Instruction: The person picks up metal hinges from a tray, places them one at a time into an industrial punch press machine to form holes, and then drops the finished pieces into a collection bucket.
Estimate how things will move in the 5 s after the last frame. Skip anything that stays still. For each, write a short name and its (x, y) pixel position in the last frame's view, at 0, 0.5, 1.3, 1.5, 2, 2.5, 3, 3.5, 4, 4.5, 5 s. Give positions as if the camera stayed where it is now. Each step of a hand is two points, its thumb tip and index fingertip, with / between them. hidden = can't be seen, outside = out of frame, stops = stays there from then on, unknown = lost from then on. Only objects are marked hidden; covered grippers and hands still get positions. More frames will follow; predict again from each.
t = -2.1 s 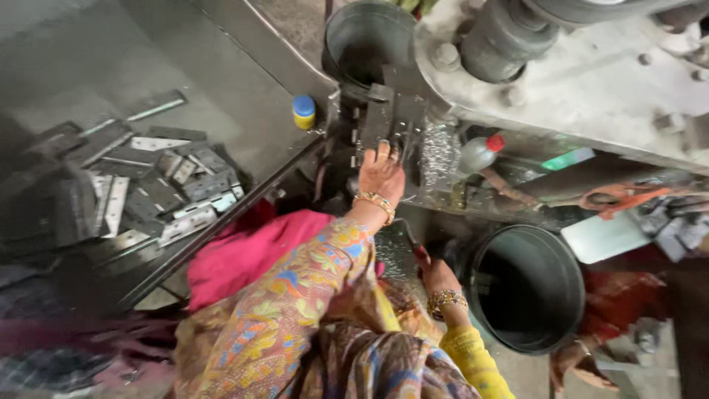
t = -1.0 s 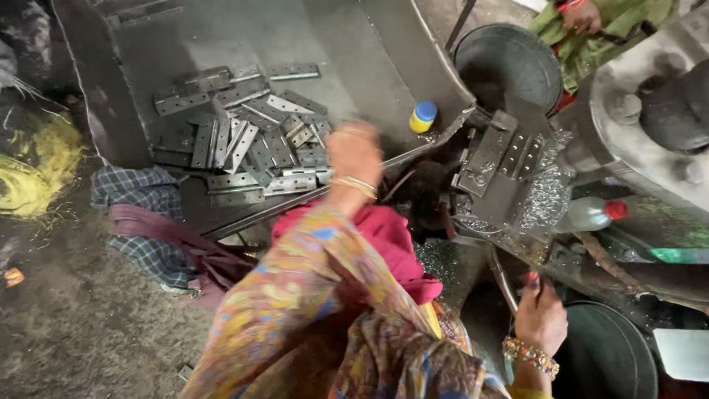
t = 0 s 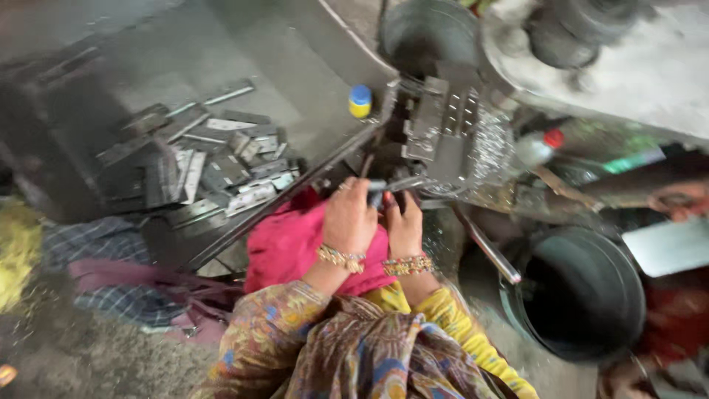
metal press lever with red tip: (489, 247) (489, 247) (471, 221) (468, 222) (468, 234) (464, 238) (471, 238) (467, 226) (469, 220) (467, 230) (465, 223)
steel hinge: (460, 113) (460, 113) (460, 113) (461, 109) (464, 94) (467, 91) (461, 82) (447, 72) stops
steel hinge: (401, 184) (428, 185) (445, 156) (448, 152) (453, 137) (459, 132) (460, 119) hidden hidden hidden hidden
left hand: (368, 203)/(366, 187) (438, 195)/(424, 176) (442, 182)/(437, 177) (451, 168)/(443, 164) (448, 165)/(442, 160) (452, 156)/(447, 151) (450, 150)/(446, 137) (452, 170)/(443, 150) (460, 163)/(453, 160) (445, 182)/(439, 177) (446, 177)/(439, 174)
right hand: (388, 196)/(386, 190) (436, 214)/(450, 194) (477, 235)/(487, 225) (479, 237)/(490, 239) (479, 233)/(472, 245) (467, 241)/(469, 265) (484, 237)/(491, 263) (478, 228)/(488, 252) (478, 221)/(487, 243) (477, 234)/(483, 253) (477, 232)/(484, 239)

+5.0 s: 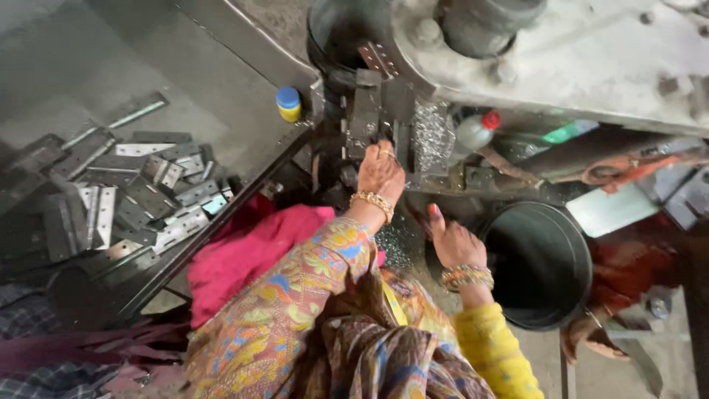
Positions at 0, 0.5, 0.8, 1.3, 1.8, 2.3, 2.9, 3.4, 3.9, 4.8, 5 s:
metal press lever with red tip: (422, 218) (421, 238) (425, 228) (416, 230) (431, 236) (431, 228) (434, 231) (427, 226) (430, 232) (429, 240) (433, 220)
steel hinge: (393, 141) (403, 127) (397, 116) (393, 109) (408, 105) (402, 117) (402, 117) (402, 117) (402, 117) (413, 101) (407, 92)
steel hinge: hidden hidden hidden hidden hidden hidden (112, 159) (404, 173) (329, 86) (402, 145) (401, 136)
left hand: (395, 176)/(389, 173) (401, 159)/(396, 158) (394, 151)/(390, 150) (395, 141)/(389, 130) (403, 131)/(398, 119) (186, 176)/(171, 161) (137, 158)/(140, 159) (378, 172)/(386, 157) (331, 127)/(337, 112) (398, 166)/(396, 149) (400, 161)/(397, 145)
right hand: (434, 226)/(443, 230) (430, 235)/(438, 259) (438, 223)/(450, 249) (424, 236)/(436, 248) (432, 243)/(439, 250) (437, 235)/(457, 233) (438, 237)/(455, 235) (435, 228)/(449, 226) (436, 234)/(444, 235) (437, 246)/(444, 265) (452, 215)/(461, 242)

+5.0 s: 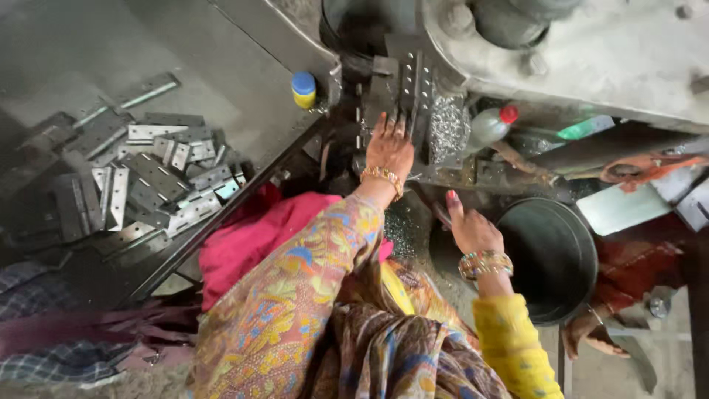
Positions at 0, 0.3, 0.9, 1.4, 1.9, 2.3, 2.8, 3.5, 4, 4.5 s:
metal press lever with red tip: (438, 209) (429, 216) (437, 210) (434, 207) (436, 226) (438, 223) (437, 206) (433, 197) (434, 205) (438, 215)
steel hinge: (409, 123) (409, 129) (408, 127) (410, 118) (414, 105) (416, 103) hidden hidden hidden hidden
steel hinge: hidden hidden hidden hidden hidden hidden (413, 151) (410, 137) (407, 119) (412, 107)
left hand: (407, 149)/(404, 133) (409, 139)/(407, 119) (404, 142)/(402, 133) (406, 144)/(403, 131) (406, 133)/(404, 120) (407, 126)/(406, 114) (399, 186)/(403, 170) (410, 165)/(401, 163) (406, 150)/(400, 152) (409, 136)/(406, 130)
right hand: (457, 205)/(465, 233) (438, 220)/(448, 228) (451, 200)/(463, 229) (451, 201)/(461, 231) (444, 228)/(459, 243) (447, 231)/(459, 240) (447, 194)/(462, 219) (447, 186)/(461, 209) (453, 216)/(458, 217) (447, 228)/(453, 216)

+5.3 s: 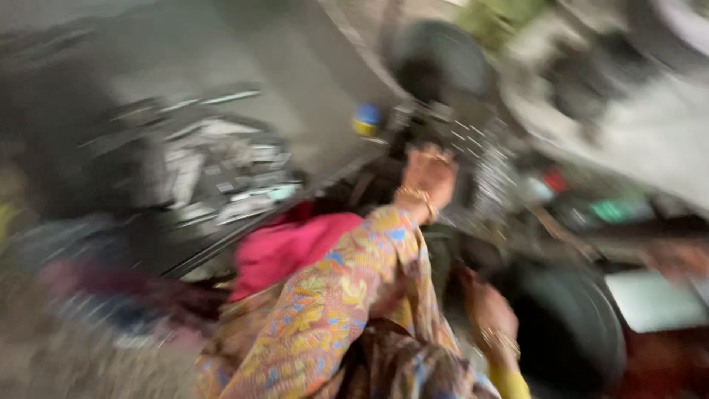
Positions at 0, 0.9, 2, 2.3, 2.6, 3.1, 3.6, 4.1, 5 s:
metal press lever with red tip: (462, 272) hidden (475, 252) (470, 258) (456, 266) (461, 266) (464, 254) (459, 272) (448, 265)
steel hinge: (462, 140) (469, 157) (469, 157) (475, 141) (475, 129) (476, 128) (470, 123) (469, 111) hidden
steel hinge: (230, 94) (226, 115) (454, 192) (457, 181) (460, 168) (460, 169) (456, 163) (464, 148) (463, 132)
left hand: (447, 174)/(448, 162) (243, 123)/(245, 119) (441, 200)/(441, 187) (451, 208)/(444, 202) (452, 196)/(446, 188) (451, 192)/(447, 182) (450, 179)/(446, 167) (449, 174)/(447, 162) (450, 161)/(450, 148)

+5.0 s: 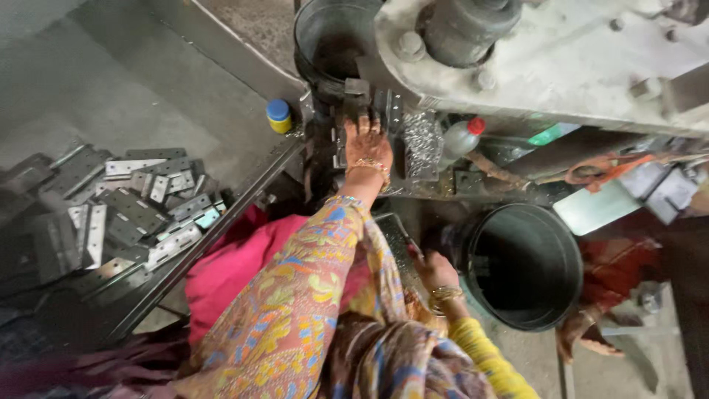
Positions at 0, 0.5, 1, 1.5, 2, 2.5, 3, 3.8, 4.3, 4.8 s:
metal press lever with red tip: (409, 242) (419, 223) (414, 221) (418, 242) (409, 247) (415, 244) (417, 245) (417, 239) (422, 235) (411, 238)
steel hinge: hidden (396, 182) (385, 176) (387, 153) (385, 145) (396, 127) (392, 129) (410, 121) stops
steel hinge: hidden hidden hidden hidden hidden hidden hidden hidden (152, 201) (190, 192)
left hand: (383, 144)/(381, 131) (391, 209)/(392, 192) (387, 193)/(383, 186) (383, 176)/(377, 169) (383, 176)/(378, 168) (387, 168)/(382, 163) (382, 164)/(379, 154) (184, 213)/(161, 200) (158, 201)/(145, 190) (197, 201)/(185, 183)
right hand: (418, 249)/(426, 250) (424, 205)/(440, 223) (421, 207)/(438, 229) (424, 231)/(438, 249) (417, 248)/(427, 264) (421, 243)/(430, 265) (426, 239)/(436, 259) (426, 236)/(448, 235) (434, 237)/(452, 239) (411, 231)/(429, 219)

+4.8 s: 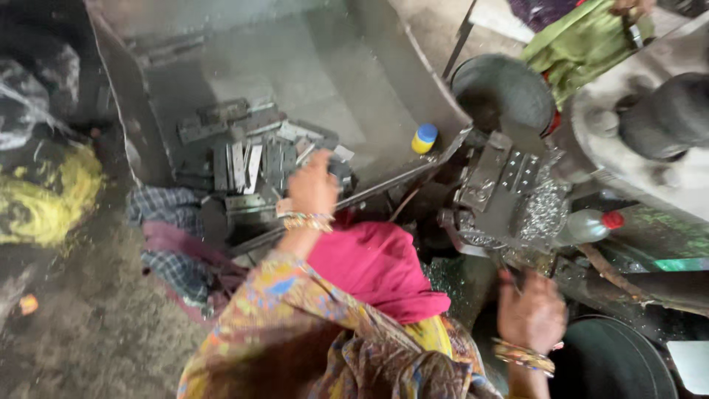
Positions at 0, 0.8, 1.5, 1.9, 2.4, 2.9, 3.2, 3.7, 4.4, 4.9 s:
metal press lever with red tip: (504, 274) (565, 319) (512, 273) (506, 279) (509, 290) (492, 292) (524, 281) (540, 287) (503, 299) (513, 286)
steel hinge: (330, 168) (479, 254) (496, 208) (504, 198) (509, 180) (512, 170) hidden hidden hidden hidden
left hand: (332, 177)/(330, 160) (459, 286)/(482, 260) (492, 223)/(487, 207) (493, 214)/(492, 202) (501, 202)/(501, 187) (501, 197)/(499, 185) (488, 225)/(491, 209) (514, 223)/(510, 220) (494, 219)/(491, 218) (494, 223)/(487, 220)
right hand: (500, 272)/(521, 269) (490, 279)/(482, 265) (508, 294)/(519, 295) (506, 302)/(516, 314) (511, 294)/(513, 322) (500, 310)/(501, 330) (548, 281)/(553, 282) (568, 265)/(551, 276) (512, 294)/(515, 318) (515, 296)/(519, 307)

